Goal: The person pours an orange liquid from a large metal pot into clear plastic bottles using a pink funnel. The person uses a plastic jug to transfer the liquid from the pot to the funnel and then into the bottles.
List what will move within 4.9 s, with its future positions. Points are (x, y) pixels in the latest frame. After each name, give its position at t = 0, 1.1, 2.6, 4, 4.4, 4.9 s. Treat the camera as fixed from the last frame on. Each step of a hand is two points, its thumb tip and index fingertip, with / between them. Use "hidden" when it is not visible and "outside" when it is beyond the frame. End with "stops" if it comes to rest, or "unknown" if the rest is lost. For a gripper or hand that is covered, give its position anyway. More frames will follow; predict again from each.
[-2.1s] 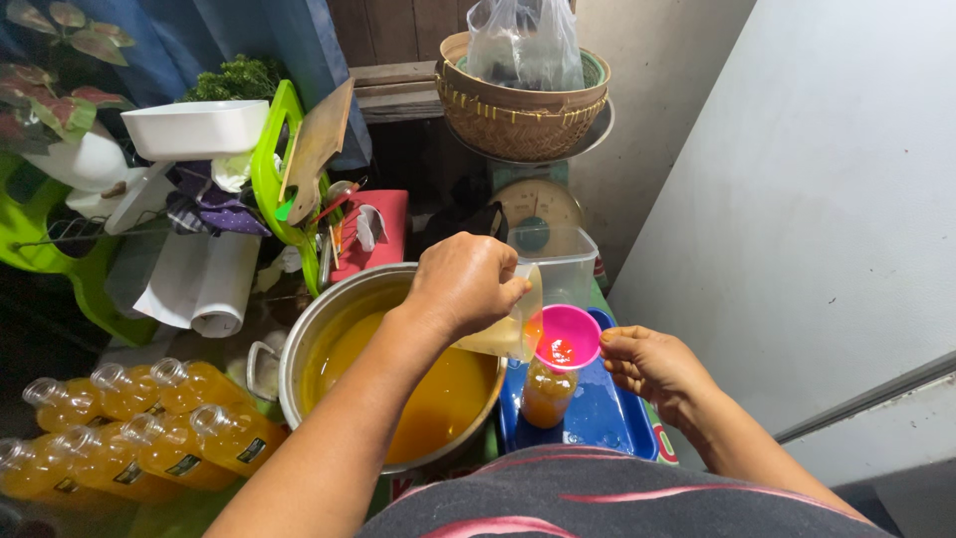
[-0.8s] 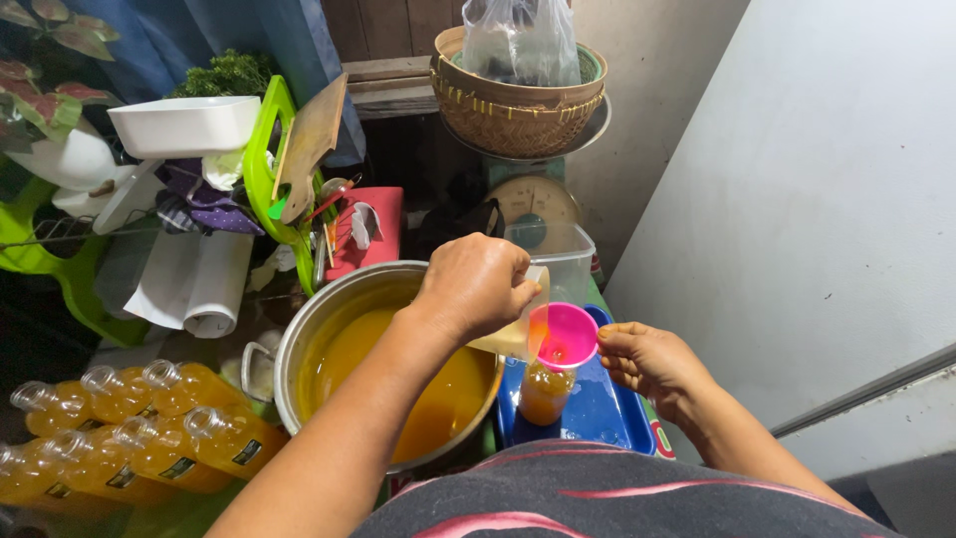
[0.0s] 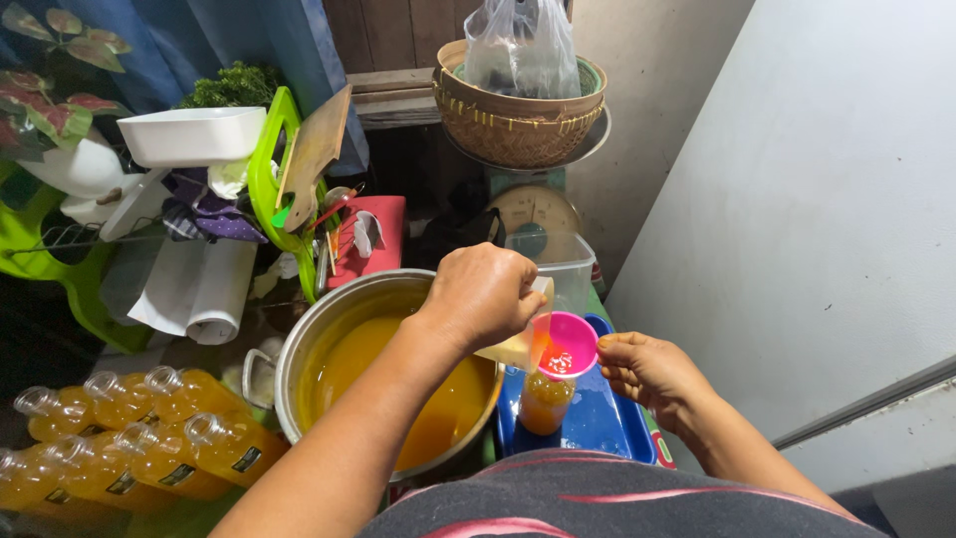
translucent plastic jug: (521, 329) (524, 329) (516, 283) (514, 293) (514, 294) (497, 289)
left hand: (540, 299)/(520, 300) (548, 300)/(524, 305) (555, 313)/(545, 316) (512, 279)/(497, 279) (512, 280)/(497, 282) (479, 271)/(460, 289)

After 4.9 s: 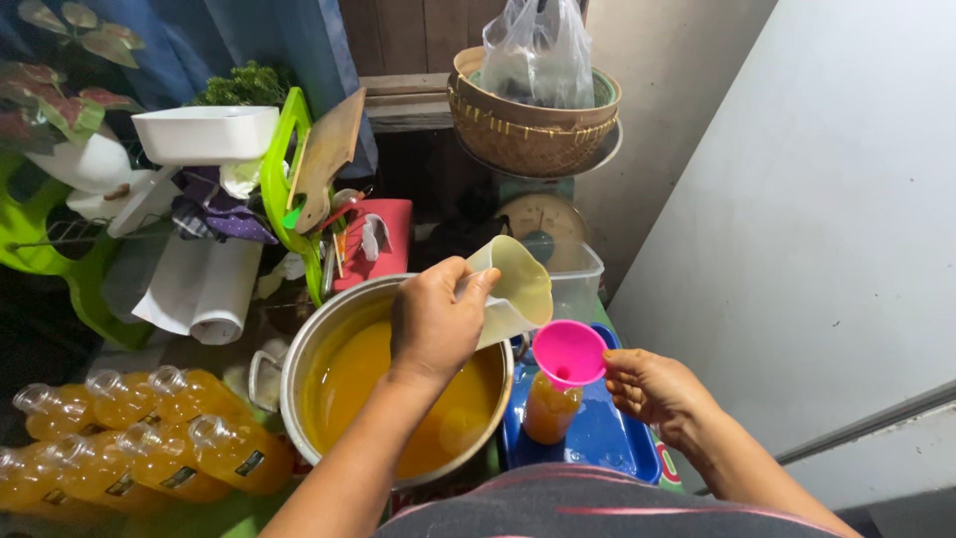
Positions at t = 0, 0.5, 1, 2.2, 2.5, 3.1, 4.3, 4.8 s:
translucent plastic jug: (509, 291) (513, 306) (694, 342) (609, 398) (612, 403) (606, 421) stops
pink funnel: (571, 353) (613, 268) (676, 336) (602, 390) (606, 396) (604, 422) stops
clear plastic bottle: (551, 408) (551, 408) (551, 408) (551, 408) (551, 408) (555, 411) (403, 316) (215, 309)
left hand: (493, 272)/(472, 290) (493, 287)/(475, 309) (652, 322)/(654, 345) (440, 448)/(356, 427) (459, 456)/(371, 416) (461, 462)/(382, 430) (391, 499)/(382, 448) (343, 515)/(337, 455)
right hand: (609, 353)/(608, 360) (666, 287)/(659, 289) (744, 313)/(735, 317) (638, 398)/(642, 379) (642, 397)/(650, 375) (551, 399)/(555, 368) (417, 265)/(433, 235) (217, 259)/(232, 225)

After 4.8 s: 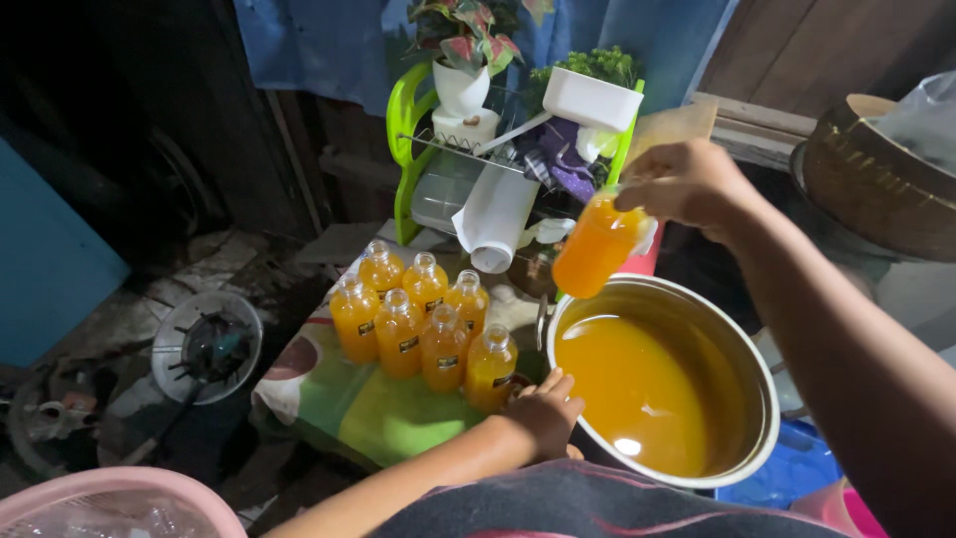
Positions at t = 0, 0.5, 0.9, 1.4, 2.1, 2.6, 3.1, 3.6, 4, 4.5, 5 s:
clear plastic bottle: (600, 244) (541, 265) (517, 296) (514, 325) (562, 334) (631, 347) stops
left hand: (577, 462)/(576, 408) (572, 450)/(585, 418) (569, 434)/(582, 413) (570, 452)/(578, 416) (545, 316)/(522, 234) (518, 470)/(420, 395) outside outside outside outside outside
right hand: (624, 204)/(632, 180) (553, 248)/(545, 223) (537, 283)/(519, 272) (532, 311)/(513, 308) (565, 287)/(586, 216) (529, 444)/(552, 344) outside/(300, 513) outside outside outside outside

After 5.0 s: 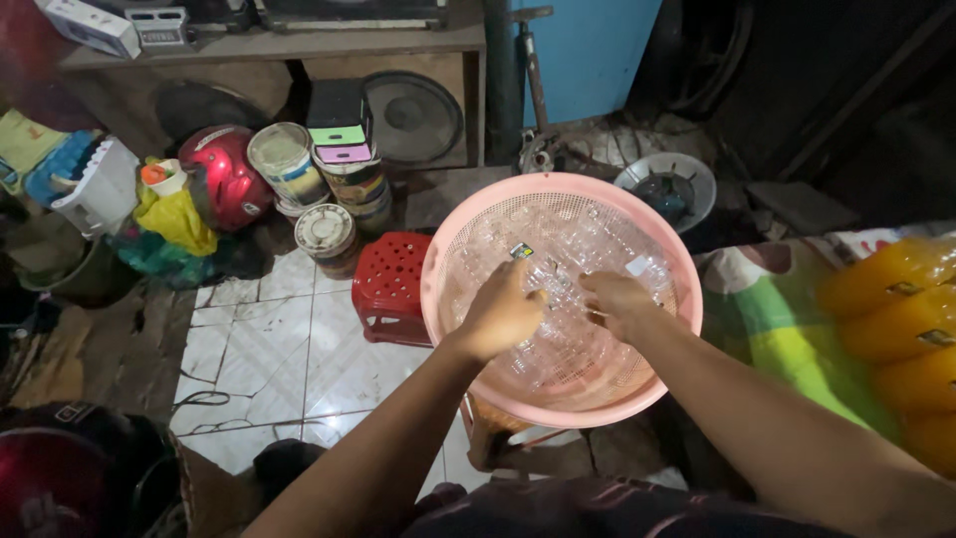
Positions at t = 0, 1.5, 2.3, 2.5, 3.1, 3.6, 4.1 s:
clear plastic bottle: hidden (798, 319) hidden hidden hidden outside outside
left hand: (541, 292)/(521, 258) (770, 390)/(758, 258) unknown
right hand: (582, 280)/(580, 279) (860, 281)/(855, 258) unknown

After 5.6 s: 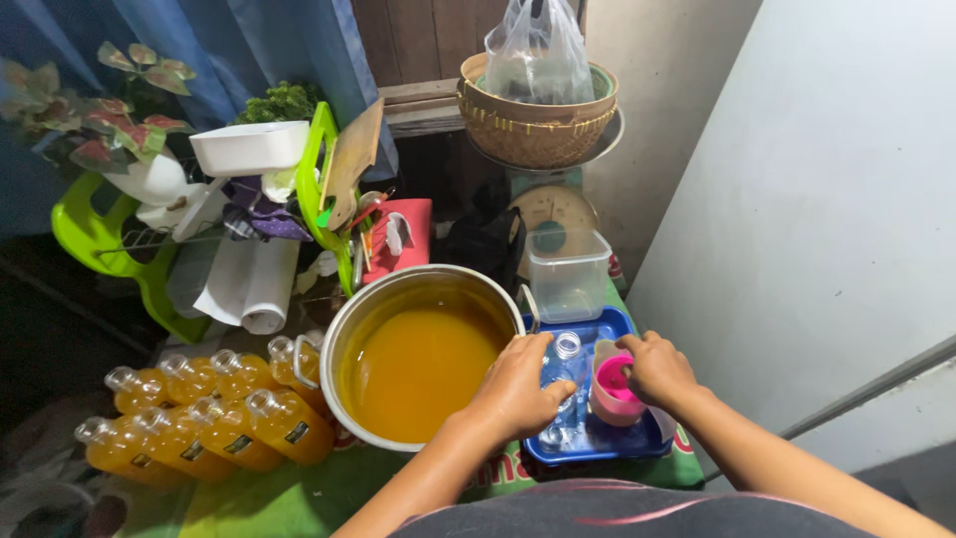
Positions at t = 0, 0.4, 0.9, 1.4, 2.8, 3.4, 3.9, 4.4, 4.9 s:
translucent plastic jug: (618, 389) (618, 389) (618, 389) (618, 389) (618, 389) (635, 382) (706, 303) (590, 230) (427, 286)
pink funnel: (618, 380) (626, 382) (629, 393) (629, 353) (583, 321) (590, 325) stops
left hand: (571, 387)/(547, 336) (571, 395)/(548, 351) (582, 405)/(562, 364) (587, 407)/(569, 371) (575, 358)/(550, 331) (581, 381)/(562, 356) (704, 395)/(689, 374) (611, 297)/(605, 281) (406, 314)/(406, 318)
right hand: (623, 371)/(621, 344) (629, 371)/(617, 351) (635, 362)/(634, 361) (651, 329)/(656, 327) (631, 318)/(630, 331) (662, 401)/(668, 393) (767, 280)/(768, 274) (620, 244)/(639, 225) (627, 328)/(644, 319)

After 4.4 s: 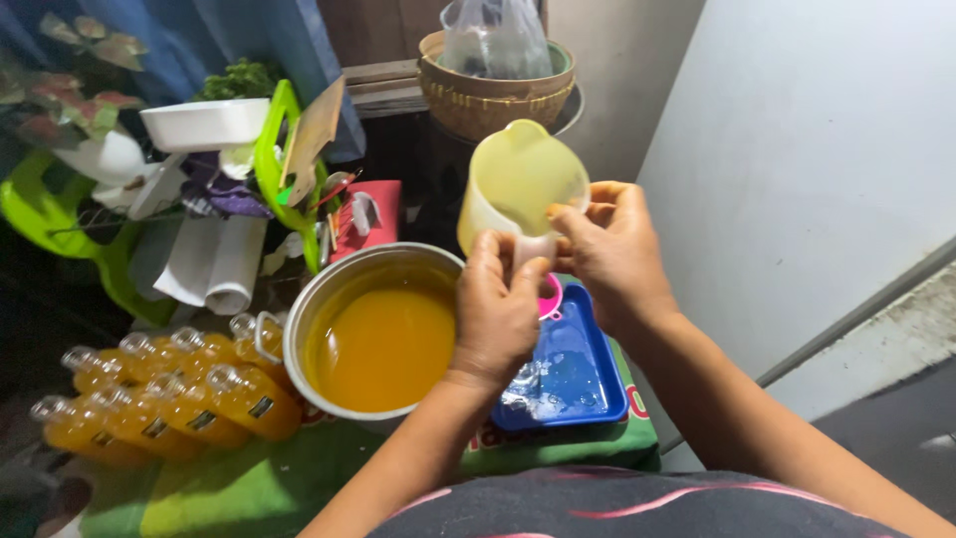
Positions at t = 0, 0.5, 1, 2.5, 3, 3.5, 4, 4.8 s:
translucent plastic jug: (523, 191) (374, 251) (366, 269) (358, 324) (381, 331) (412, 349) (400, 332) (435, 251)
pink funnel: (550, 296) (550, 296) (526, 287) (518, 285) (518, 285) (518, 285) (518, 285) (541, 287)
left hand: (544, 256)/(540, 242) (354, 277)/(354, 281) (336, 268)/(338, 281) (381, 344)/(388, 344) (402, 348)/(409, 346) (407, 337)/(403, 341) (383, 312)/(381, 319) (426, 219)/(423, 228)
right hand: (555, 207)/(576, 191) (573, 295)/(591, 288) (565, 304)/(565, 304) (436, 373)/(441, 371) (436, 373)/(442, 370) (436, 373)/(443, 372) (466, 309)/(466, 306) (579, 296)/(577, 298)

